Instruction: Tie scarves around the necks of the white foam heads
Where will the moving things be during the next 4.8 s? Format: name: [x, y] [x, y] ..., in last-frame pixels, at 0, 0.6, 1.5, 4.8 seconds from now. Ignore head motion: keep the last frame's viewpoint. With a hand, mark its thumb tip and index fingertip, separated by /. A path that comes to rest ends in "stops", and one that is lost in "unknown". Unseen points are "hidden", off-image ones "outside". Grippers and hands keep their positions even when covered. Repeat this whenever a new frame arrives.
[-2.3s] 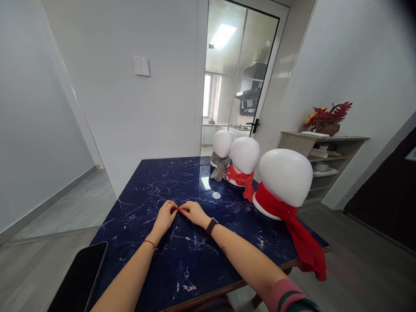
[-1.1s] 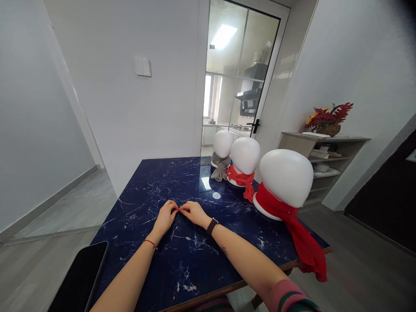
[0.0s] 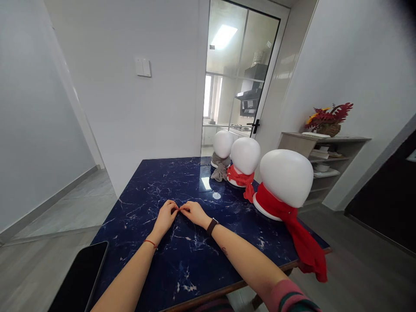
white foam head: [285, 179] [285, 179] [285, 179] [297, 175]
bright red scarf: [291, 221] [291, 221] [291, 221] [279, 217]
right hand: [182, 210]/[178, 212] [182, 211]/[178, 212] [183, 206]/[181, 205] [282, 194]/[282, 191]

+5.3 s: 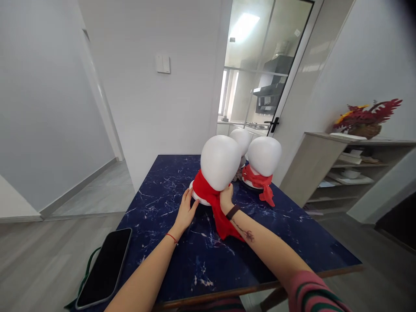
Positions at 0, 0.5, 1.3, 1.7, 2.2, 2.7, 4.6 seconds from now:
white foam head: [219, 166] [202, 161] stops
bright red scarf: [215, 204] [203, 195] [205, 200] [204, 200] [203, 196] [204, 192] [197, 199]
left hand: [198, 200]/[195, 187] [196, 193]/[196, 185] [195, 197]/[197, 192] [196, 194]/[199, 192] [192, 198]/[197, 192] [194, 193]/[194, 196] [171, 190]/[175, 186]
right hand: [222, 181]/[221, 180] [211, 178]/[211, 176] [210, 194]/[210, 183] [209, 196]/[206, 193] [213, 191]/[212, 190] [216, 186]/[218, 187] [226, 183]/[229, 183]

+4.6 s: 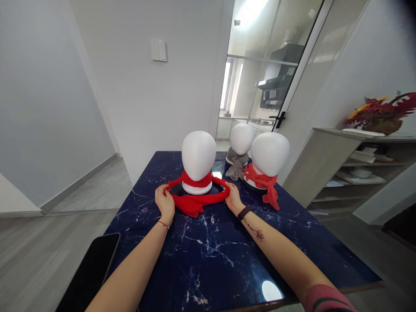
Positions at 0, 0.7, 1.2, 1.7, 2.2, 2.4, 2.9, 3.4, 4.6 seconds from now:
white foam head: [198, 159] [198, 159] [198, 161] [197, 162] [199, 167] [199, 169] [198, 170] [199, 169] [194, 168]
bright red scarf: [194, 200] [196, 198] [197, 203] [194, 203] [197, 212] [202, 199] [196, 196] [258, 195] [214, 184]
left hand: [166, 190]/[170, 186] [190, 192]/[182, 181] [192, 196]/[189, 186] [191, 191]/[186, 182] [194, 200]/[188, 193] [193, 200]/[187, 195] [192, 202]/[186, 196] [194, 201]/[185, 195] [193, 203]/[184, 199]
right hand: [226, 183]/[229, 184] [213, 192]/[212, 176] [205, 195]/[208, 181] unknown

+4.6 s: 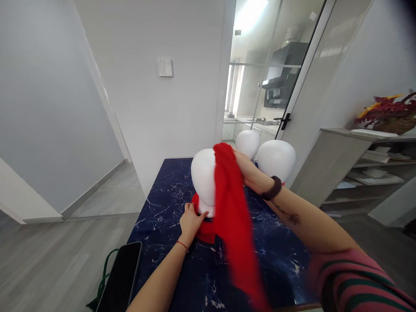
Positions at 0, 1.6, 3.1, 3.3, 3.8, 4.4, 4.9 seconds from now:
white foam head: [204, 179] [210, 180] [210, 179] [212, 177] [185, 170] [165, 156] [169, 151]
bright red scarf: [231, 208] [180, 230] [190, 226] [190, 227] [193, 231] [184, 232] [204, 211]
left hand: [204, 212]/[195, 208] [171, 200]/[170, 201] [193, 220]/[192, 207] [198, 211]/[192, 197] [198, 193]/[190, 186] [173, 171]/[158, 172] [176, 165]/[163, 166]
right hand: [222, 149]/[220, 151] [204, 234]/[194, 226] [206, 203]/[214, 192] [208, 201]/[217, 190] [196, 204]/[204, 182] [183, 236]/[182, 227] [206, 215]/[205, 208]

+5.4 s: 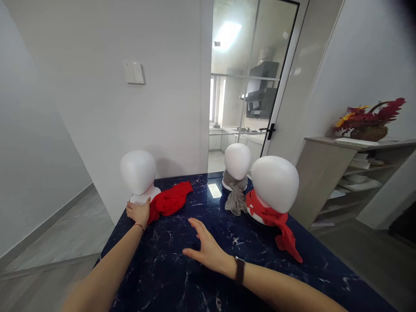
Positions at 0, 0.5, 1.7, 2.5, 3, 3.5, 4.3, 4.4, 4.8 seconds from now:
white foam head: [274, 186] [274, 186] [240, 196] [199, 226] stops
coral red scarf: [274, 218] [272, 217] [236, 233] [212, 284] [212, 285] [216, 298] stops
left hand: [150, 199]/[129, 200] [188, 236]/[176, 223] [211, 283]/[199, 254] [189, 271]/[181, 251] [188, 271]/[182, 252] [187, 272]/[180, 253] [204, 310]/[215, 285] [202, 309]/[214, 284] [192, 305]/[203, 278]
right hand: [182, 248]/[187, 214] [275, 228]/[283, 223] [257, 232]/[254, 225] [220, 278]/[219, 258] [215, 276]/[220, 270] [213, 277]/[211, 265] [214, 277]/[210, 267] stops

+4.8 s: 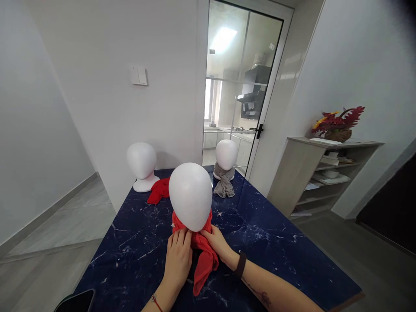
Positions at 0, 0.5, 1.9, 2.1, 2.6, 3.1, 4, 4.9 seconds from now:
coral red scarf: [203, 246] [202, 246] [192, 237] [191, 238] [204, 242] [209, 227] [213, 248] [218, 180]
left hand: [184, 244]/[192, 229] [183, 242]/[191, 230] [183, 243]/[180, 244] [183, 244]/[177, 244] [156, 239]/[167, 228] [182, 235]/[170, 212] [185, 235]/[179, 222] [190, 241]/[177, 219]
right hand: [199, 229]/[197, 226] [200, 230]/[197, 227] [211, 228]/[211, 227] [212, 226]/[213, 225] [222, 209]/[223, 210] [223, 195]/[222, 191] [246, 217]/[241, 214] [220, 165]/[220, 165]

